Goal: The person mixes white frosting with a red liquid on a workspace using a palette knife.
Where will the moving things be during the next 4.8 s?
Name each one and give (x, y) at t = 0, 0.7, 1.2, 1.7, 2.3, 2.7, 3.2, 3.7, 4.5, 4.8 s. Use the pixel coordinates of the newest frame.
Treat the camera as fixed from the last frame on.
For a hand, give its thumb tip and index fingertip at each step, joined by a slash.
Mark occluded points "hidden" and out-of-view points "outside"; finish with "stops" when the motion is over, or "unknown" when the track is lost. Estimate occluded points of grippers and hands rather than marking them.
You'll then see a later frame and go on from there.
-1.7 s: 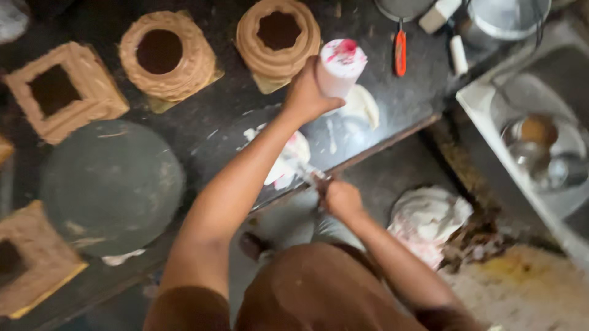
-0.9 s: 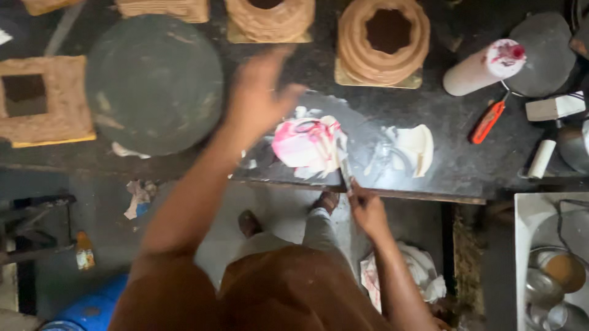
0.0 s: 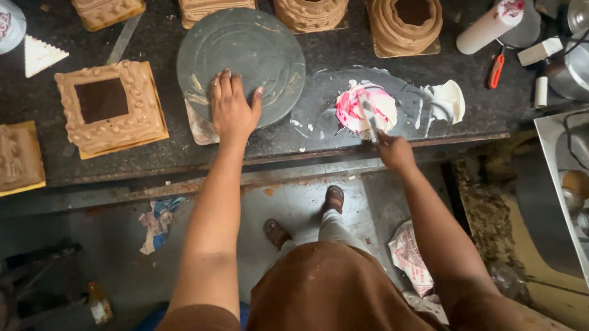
metal palette knife: (373, 124) (363, 135) (376, 131) (374, 125) (370, 135) (376, 137) (368, 134) (390, 114) (368, 118) (399, 130)
right hand: (376, 144)/(379, 132) (375, 153)/(374, 142) (388, 150)/(388, 140) (376, 141)/(376, 133) (384, 159)/(377, 141) (384, 162)/(384, 149) (378, 158)/(379, 145) (391, 138)/(389, 129) (369, 140)/(371, 133) (405, 148)/(402, 130)

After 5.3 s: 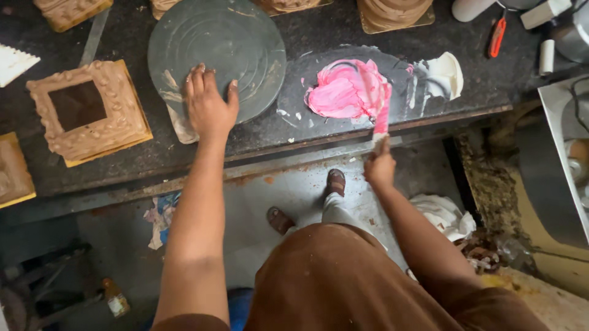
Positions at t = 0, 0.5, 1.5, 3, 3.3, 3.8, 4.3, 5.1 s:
metal palette knife: (381, 124) (323, 111) (386, 89) (357, 112) (353, 103) (366, 109) (350, 102) (324, 125)
mound of pink and white frosting: (346, 90) (345, 80) (355, 80) (344, 87) stops
right hand: (370, 160)/(387, 136) (324, 131)/(334, 115) (392, 117)/(398, 96) (363, 129)/(365, 124) (358, 128)/(362, 125) (385, 135)/(387, 127) (358, 126)/(361, 127) (341, 155)/(336, 135)

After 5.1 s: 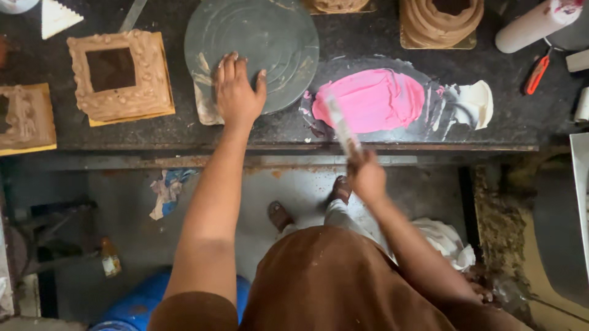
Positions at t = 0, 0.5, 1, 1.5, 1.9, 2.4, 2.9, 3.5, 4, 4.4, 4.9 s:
metal palette knife: (343, 132) (342, 130) (372, 131) (394, 126) (363, 129) (401, 109) (446, 111) (334, 157) (420, 110) (389, 107) (336, 171)
mound of pink and white frosting: (370, 100) (370, 102) (371, 100) (372, 101) (377, 100) (374, 102) (373, 103) (349, 94) (375, 88) (370, 86) (312, 153)
right hand: (354, 166)/(353, 144) (358, 165)/(352, 141) (387, 160)/(385, 141) (398, 151)/(400, 148) (388, 151)/(386, 144) (395, 138)/(394, 129) (446, 148)/(453, 119) (345, 176)/(348, 152) (435, 135)/(426, 118) (390, 133)/(402, 111) (353, 186)/(348, 168)

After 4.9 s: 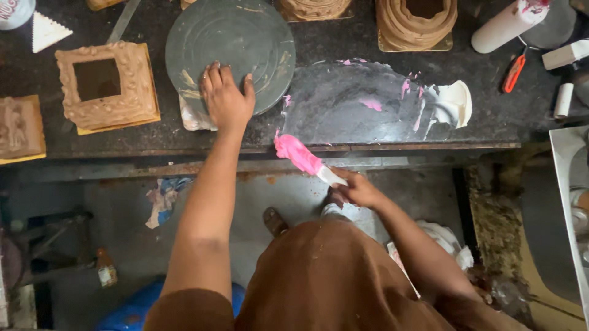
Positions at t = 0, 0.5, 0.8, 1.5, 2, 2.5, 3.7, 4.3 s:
metal palette knife: (320, 170) (387, 126) (384, 124) (375, 124) (382, 138) (367, 119) (397, 124) (431, 106)
mound of pink and white frosting: (296, 153) (355, 107) (357, 108) (365, 103) stops
right hand: (337, 184)/(332, 167) (420, 149)/(415, 125) (384, 155)/(392, 132) (386, 157)/(382, 136) (392, 161)/(390, 144) (380, 141)/(378, 140) (393, 149)/(391, 136) (436, 144)/(442, 120)

